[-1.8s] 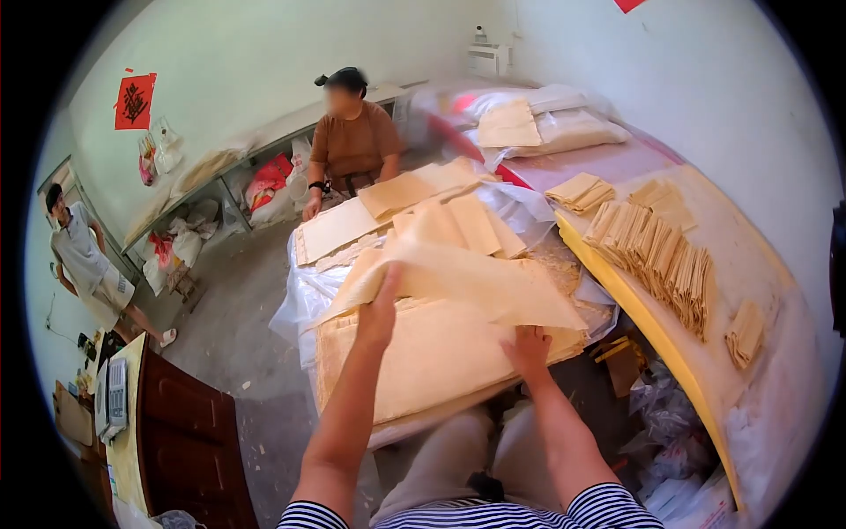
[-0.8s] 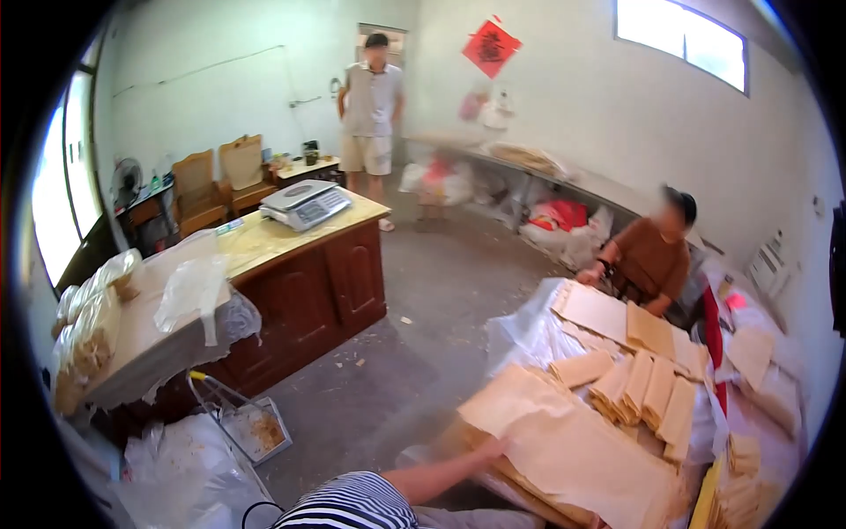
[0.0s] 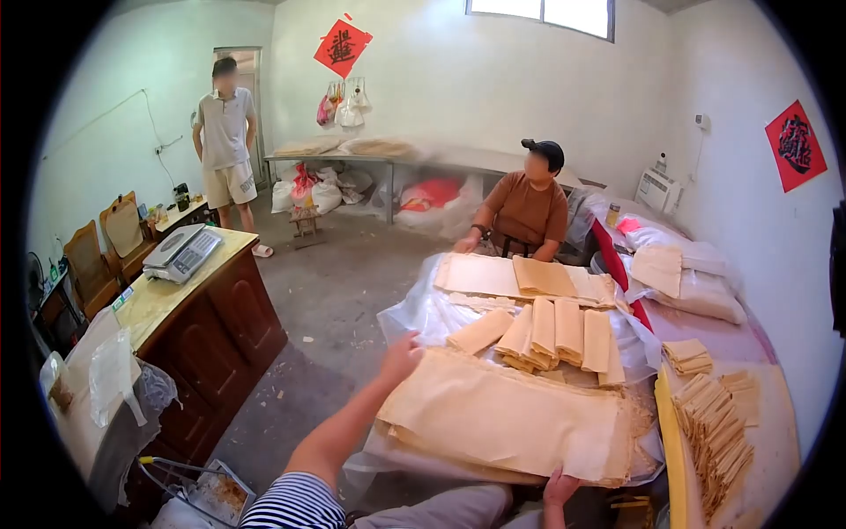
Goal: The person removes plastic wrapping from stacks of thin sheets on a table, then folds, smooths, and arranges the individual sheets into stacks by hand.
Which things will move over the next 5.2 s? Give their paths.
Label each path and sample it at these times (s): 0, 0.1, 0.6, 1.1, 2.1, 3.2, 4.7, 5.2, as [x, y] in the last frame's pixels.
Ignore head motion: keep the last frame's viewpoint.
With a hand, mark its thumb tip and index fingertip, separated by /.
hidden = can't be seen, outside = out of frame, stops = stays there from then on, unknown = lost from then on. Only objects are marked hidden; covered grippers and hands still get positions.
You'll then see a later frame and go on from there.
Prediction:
thin tan sheet: [500, 417] [505, 416] [495, 414] [488, 414] stops
left hand: [418, 352]/[414, 332] [462, 343]/[460, 323] [433, 324]/[425, 307] [368, 296]/[357, 284] [472, 425]/[477, 410] [366, 328]/[351, 313] [322, 276]/[305, 264] [319, 289]/[304, 277]
right hand: [559, 466]/[572, 458] [558, 467]/[571, 459] [553, 467]/[571, 455] [550, 467]/[556, 476] [550, 468]/[555, 479] [548, 470]/[562, 466] [549, 466]/[554, 477] [550, 469]/[553, 479]

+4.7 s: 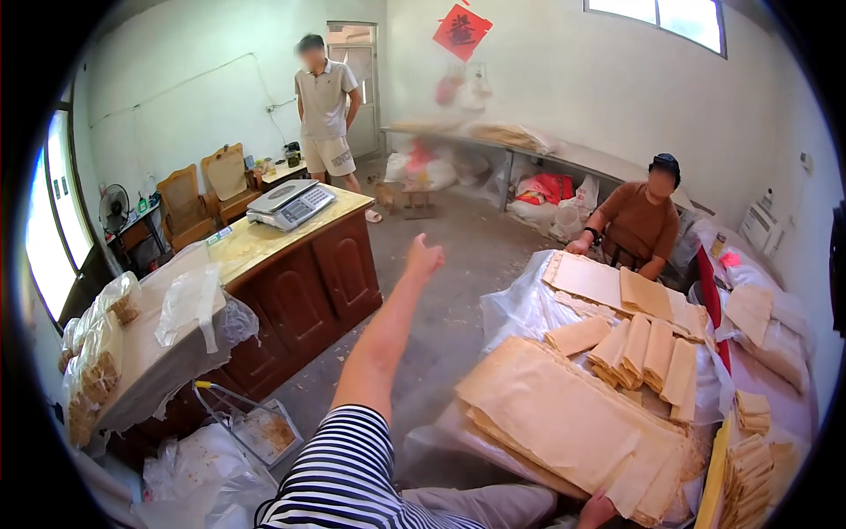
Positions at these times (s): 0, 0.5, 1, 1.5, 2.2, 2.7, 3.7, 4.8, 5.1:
left hand: [441, 247]/[424, 233] [435, 260]/[421, 245] [407, 245]/[391, 233] [374, 217]/[356, 203] [413, 200]/[402, 182] [486, 284]/[481, 261] [475, 305]/[467, 290] [467, 317]/[460, 303] [475, 243]/[465, 226]
right hand: [600, 486]/[598, 498] [599, 489]/[596, 500] [600, 488]/[596, 501] [599, 488]/[598, 502] [605, 488]/[600, 502] [604, 489]/[615, 489] [600, 492]/[613, 490] [601, 493]/[617, 489] [598, 494]/[610, 492]

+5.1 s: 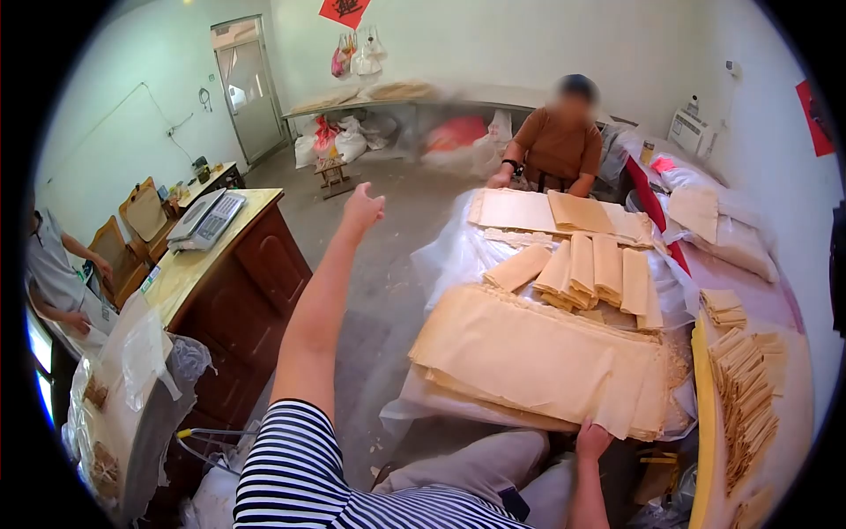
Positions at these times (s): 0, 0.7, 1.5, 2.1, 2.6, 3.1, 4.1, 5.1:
thin tan sheet: [526, 357] [544, 359] [538, 355] [532, 360] [521, 351] [531, 354] [535, 354] [526, 366]
left hand: [382, 204]/[369, 189] [495, 394]/[508, 366] [490, 381]/[492, 357] [479, 339]/[474, 333] [473, 370]/[471, 371] [453, 324]/[448, 310] [503, 361]/[523, 350] [513, 337]/[505, 334]
right hand: [587, 422]/[599, 416] [639, 405]/[636, 402] [509, 377]/[514, 360] [506, 392]/[506, 371] [496, 413]/[513, 388] [546, 393]/[547, 398] [543, 391]/[548, 391] [573, 368]/[573, 376]

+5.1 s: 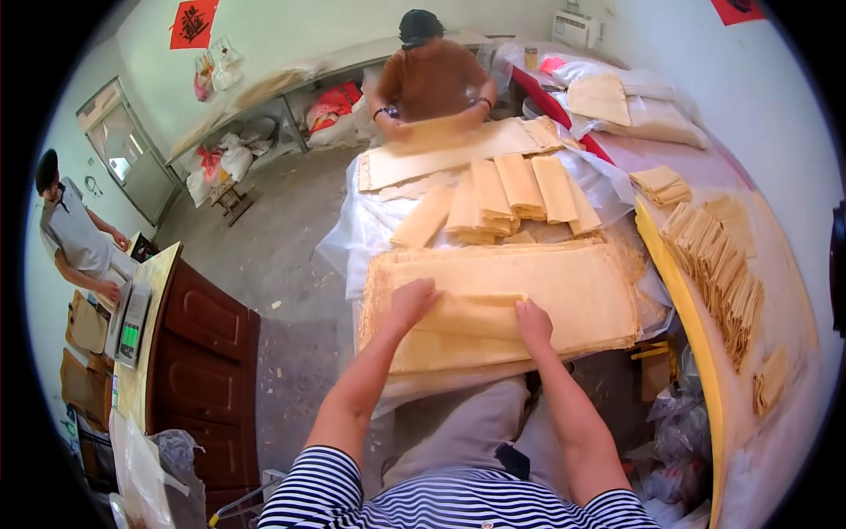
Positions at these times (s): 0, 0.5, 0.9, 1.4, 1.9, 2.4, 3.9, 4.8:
thin tan sheet: [469, 316] [479, 317] [469, 323] [426, 204] stops
thin tan sheet: [502, 284] [502, 284] [502, 284] [502, 284] [502, 284] [445, 319] [467, 296] [591, 277]
left hand: [440, 296]/[431, 295] [470, 320]/[466, 294] [444, 310]/[441, 302] [412, 215]/[402, 211] [379, 333]/[372, 326] [375, 333]/[367, 321] [397, 352]/[394, 337] [449, 326]/[446, 307]
right hand: [516, 303]/[521, 310] [519, 308]/[527, 291] [508, 318]/[512, 296] [517, 319]/[525, 301] [514, 317]/[520, 299] [435, 370]/[436, 340] [522, 303]/[520, 305] [663, 259]/[650, 252]

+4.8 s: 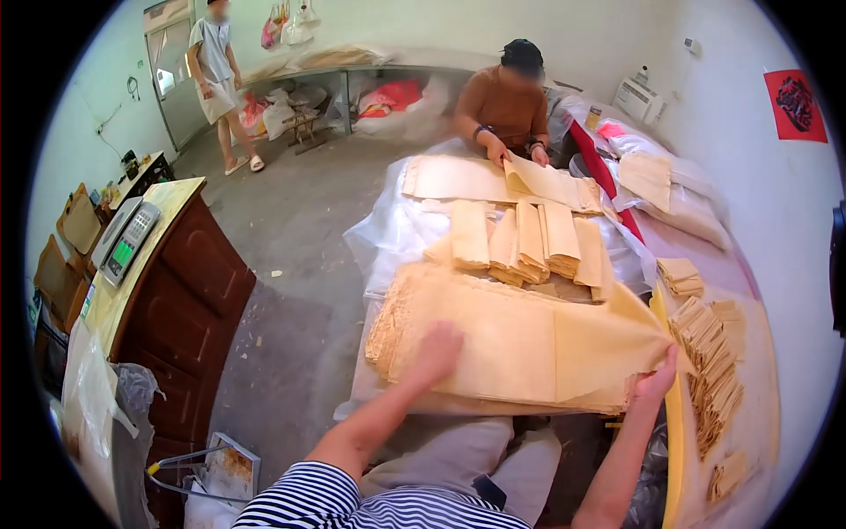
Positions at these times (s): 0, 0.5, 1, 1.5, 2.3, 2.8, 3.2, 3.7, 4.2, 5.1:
thin tan sheet: [601, 344] [509, 337] [536, 344] [565, 310] [512, 345] [490, 336] [496, 341] [493, 344] [502, 361] [495, 347]
left hand: [460, 353]/[462, 333] [481, 355]/[488, 351] [478, 321]/[492, 323] [537, 289]/[533, 286] [395, 338]/[408, 334] [430, 340]/[426, 322] [490, 386]/[498, 361] [481, 398]/[495, 374] [480, 411]/[489, 390] [461, 347]/[457, 333]
right hand: [673, 345]/[663, 336] [482, 374]/[487, 354] [491, 385]/[493, 373] [567, 365]/[576, 354] [569, 394]/[565, 395] [481, 379]/[482, 358] [474, 407]/[482, 395] [530, 367]/[541, 349] [498, 400]/[507, 385] [490, 359]/[501, 336]

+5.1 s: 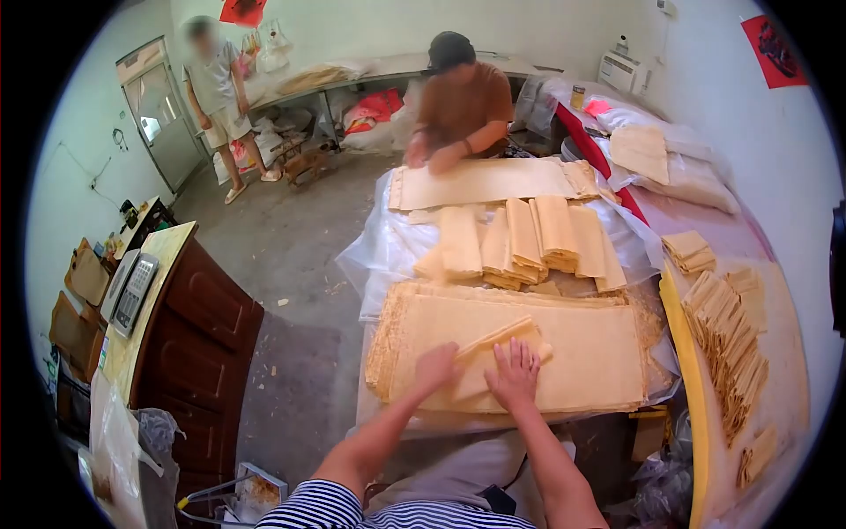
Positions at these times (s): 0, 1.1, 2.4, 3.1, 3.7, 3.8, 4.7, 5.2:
thin tan sheet: [496, 357] [476, 243] stops
thin tan sheet: [529, 324] [503, 348] [497, 357] [495, 349] [517, 352] [518, 350] [528, 352] [570, 317]
left hand: [459, 362]/[454, 347] [388, 361]/[382, 353] [420, 389]/[423, 365] [409, 383]/[411, 374] [439, 380]/[441, 356] [447, 376]/[444, 351] [444, 367]/[460, 369] [562, 274]/[570, 274]
right hand: [490, 371]/[499, 346] [488, 387]/[497, 365] [428, 399]/[437, 376] [433, 385]/[437, 376] [466, 362]/[465, 365] [471, 359]/[470, 360] [465, 426]/[464, 413] [552, 372]/[567, 351]

